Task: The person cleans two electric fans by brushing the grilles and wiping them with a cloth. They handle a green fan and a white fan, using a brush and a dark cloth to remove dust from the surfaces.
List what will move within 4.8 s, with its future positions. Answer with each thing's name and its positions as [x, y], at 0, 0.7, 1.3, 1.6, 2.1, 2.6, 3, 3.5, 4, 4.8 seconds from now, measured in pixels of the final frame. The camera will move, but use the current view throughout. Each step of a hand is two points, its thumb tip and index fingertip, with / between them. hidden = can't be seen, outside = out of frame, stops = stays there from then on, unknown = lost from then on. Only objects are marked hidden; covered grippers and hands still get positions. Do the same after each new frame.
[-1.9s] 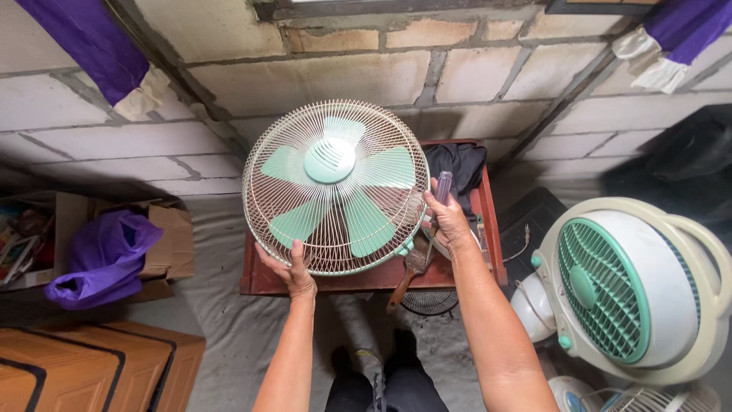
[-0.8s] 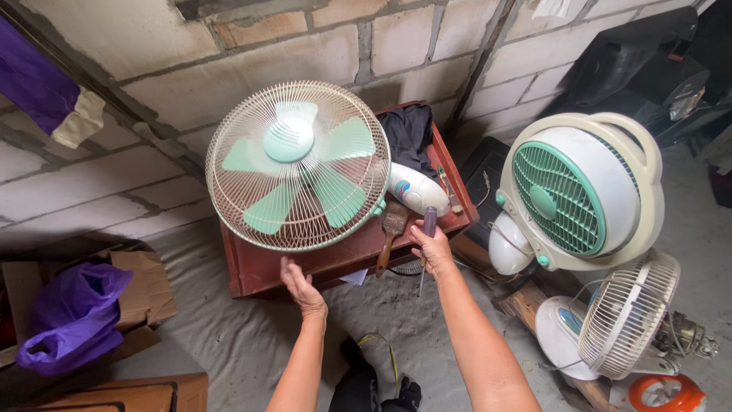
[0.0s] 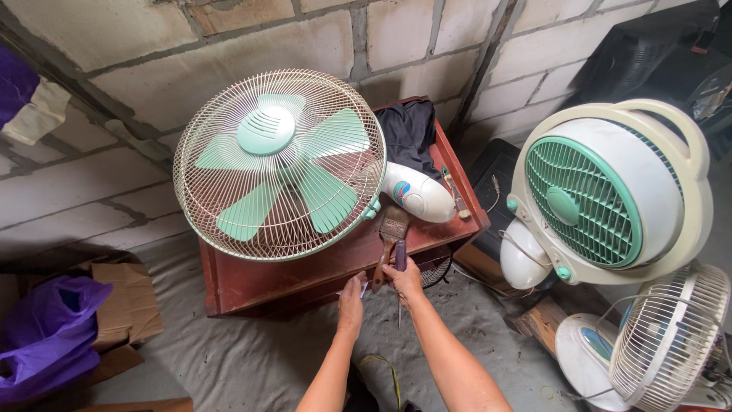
wire-cage fan with green blades: [281, 166] [281, 166] [281, 166] [281, 166] [281, 166] [281, 166] [281, 166] [283, 153] [285, 153] [287, 148]
purple-handled screwdriver: [400, 272] [422, 257] [477, 216] [479, 179] [456, 155] [462, 150] [441, 156] [413, 146] [404, 145] [388, 197]
wide wooden-handled paintbrush: [389, 240] [403, 218] [452, 183] [450, 153] [425, 142] [432, 127] stops
left hand: [355, 278]/[364, 272] [372, 263]/[387, 259] [398, 225]/[403, 214] [411, 192]/[410, 183] [414, 169]/[406, 162] [421, 175]/[412, 158] [356, 204]/[344, 179] [290, 206]/[221, 224] [278, 204]/[211, 215] [230, 191]/[176, 173]
right hand: [383, 266]/[391, 260] [399, 259]/[411, 247] [450, 219]/[463, 203] [457, 183]/[466, 168] [439, 159]/[447, 151] [440, 149]/[448, 143] [418, 152]/[426, 143] [394, 137]/[400, 133] [385, 140]/[385, 136] [370, 185]/[379, 181]

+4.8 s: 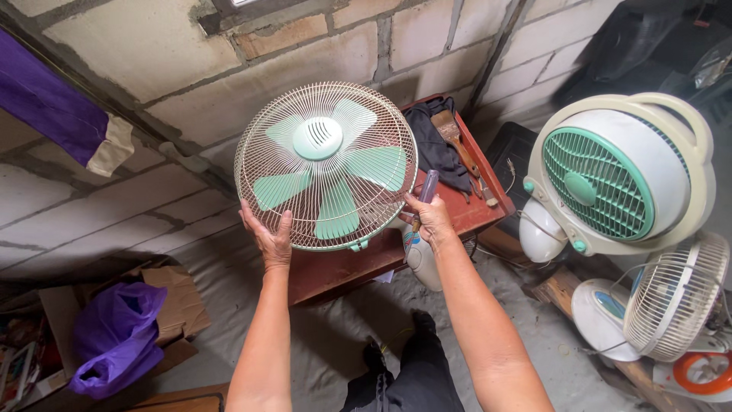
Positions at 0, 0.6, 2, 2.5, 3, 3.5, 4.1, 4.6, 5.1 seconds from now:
purple-handled screwdriver: [422, 204] [433, 219] [415, 257] [410, 231] [404, 225] [407, 222] stops
left hand: [290, 213]/[242, 201] [301, 248]/[267, 240] [362, 265]/[356, 261] [348, 251]/[340, 248] [350, 246]/[341, 244] [349, 246]/[341, 243] [351, 247]/[343, 244] [351, 250]/[342, 245] [354, 252]/[345, 244]
right hand: [407, 195]/[412, 189] [445, 198]/[435, 202] [436, 261]/[421, 245] [431, 236]/[423, 219] [428, 224]/[414, 211] [427, 227]/[419, 211] [426, 210]/[429, 200] [429, 192]/[430, 189] [434, 192]/[431, 192]

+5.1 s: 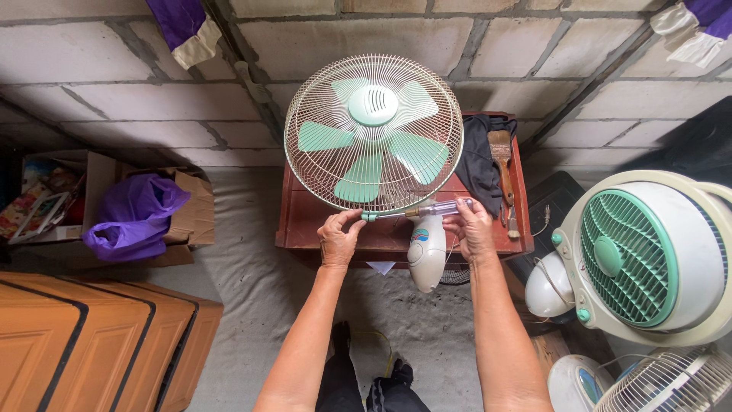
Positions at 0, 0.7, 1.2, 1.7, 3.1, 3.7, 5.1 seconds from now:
purple-handled screwdriver: [426, 211] [423, 213] [425, 212] [425, 212] [417, 217] stops
right hand: [460, 196]/[457, 197] [454, 211]/[457, 202] [455, 204]/[457, 201] [447, 221]/[457, 195] [436, 224]/[442, 207] [433, 228]/[439, 211] [424, 225]/[429, 212]

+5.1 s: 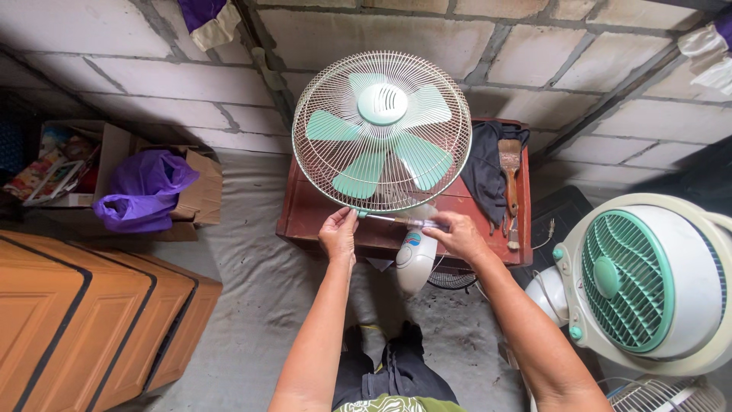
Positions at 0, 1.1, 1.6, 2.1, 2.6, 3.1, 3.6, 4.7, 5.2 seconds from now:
right hand: [422, 231]/[429, 218] [418, 233]/[423, 216] [419, 241]/[421, 222] [418, 232]/[420, 216] [420, 241]/[421, 220] [410, 230]/[410, 233] [416, 229]/[414, 213] [410, 236]/[412, 216] [411, 229]/[407, 214]

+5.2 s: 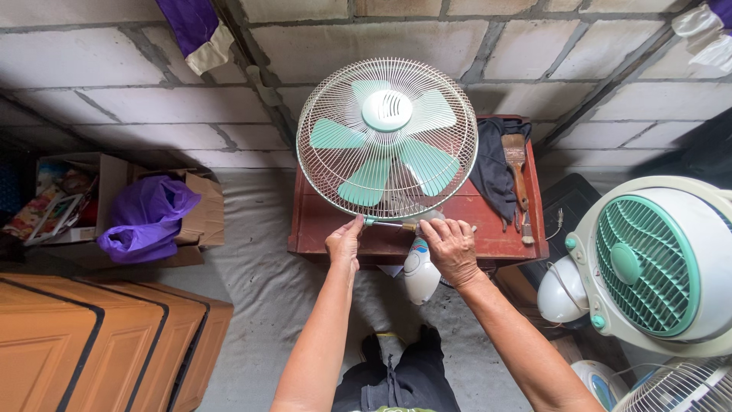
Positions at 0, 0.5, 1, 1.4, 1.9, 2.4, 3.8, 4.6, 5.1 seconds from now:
purple-handled screwdriver: [415, 227] [412, 227] [413, 223] [416, 235] [418, 227] [416, 227] [414, 226] [417, 239] [470, 259]
left hand: [362, 216]/[361, 221] [361, 219]/[360, 222] [362, 218]/[361, 221] [364, 217]/[365, 222] [365, 219]/[365, 222] [361, 213]/[358, 216] [358, 215]/[356, 218] [354, 219]/[355, 221] [404, 252]/[405, 249]
right hand: [427, 233]/[422, 220] [418, 229]/[420, 223] [421, 235]/[420, 218] [419, 240]/[417, 237] [428, 236]/[427, 220] [424, 235]/[423, 219] [417, 233]/[417, 221] [421, 244]/[425, 233] [472, 269]/[478, 257]

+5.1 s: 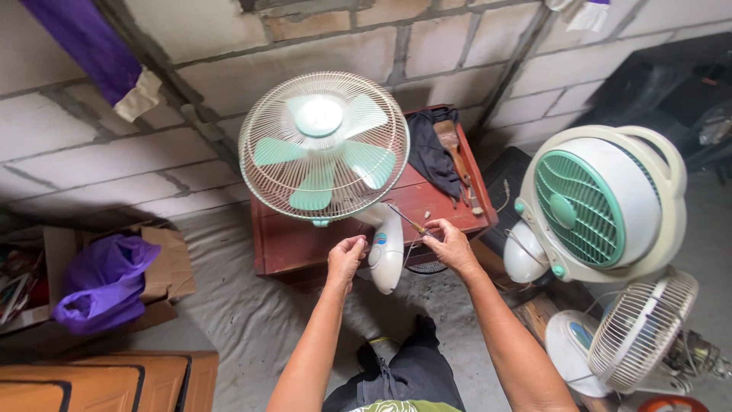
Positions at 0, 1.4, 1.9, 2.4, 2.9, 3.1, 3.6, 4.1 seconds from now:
purple-handled screwdriver: [422, 230] [411, 197] stops
wide wooden-handled paintbrush: [452, 148] [447, 139] [447, 142] [442, 144] [450, 130] [424, 163] [414, 171] [467, 171]
left hand: [363, 240]/[365, 238] [400, 192]/[397, 190] [393, 197]/[392, 195] [397, 195]/[395, 193] [414, 187]/[410, 182] [410, 180]/[414, 177] [391, 182]/[401, 185] [368, 178]/[365, 164]
right hand: [426, 239]/[429, 227] [444, 180]/[450, 167] [446, 178]/[454, 166] [444, 176]/[454, 170] [459, 171]/[460, 162] [456, 189]/[455, 178] [451, 193]/[449, 178] [485, 169]/[486, 169]

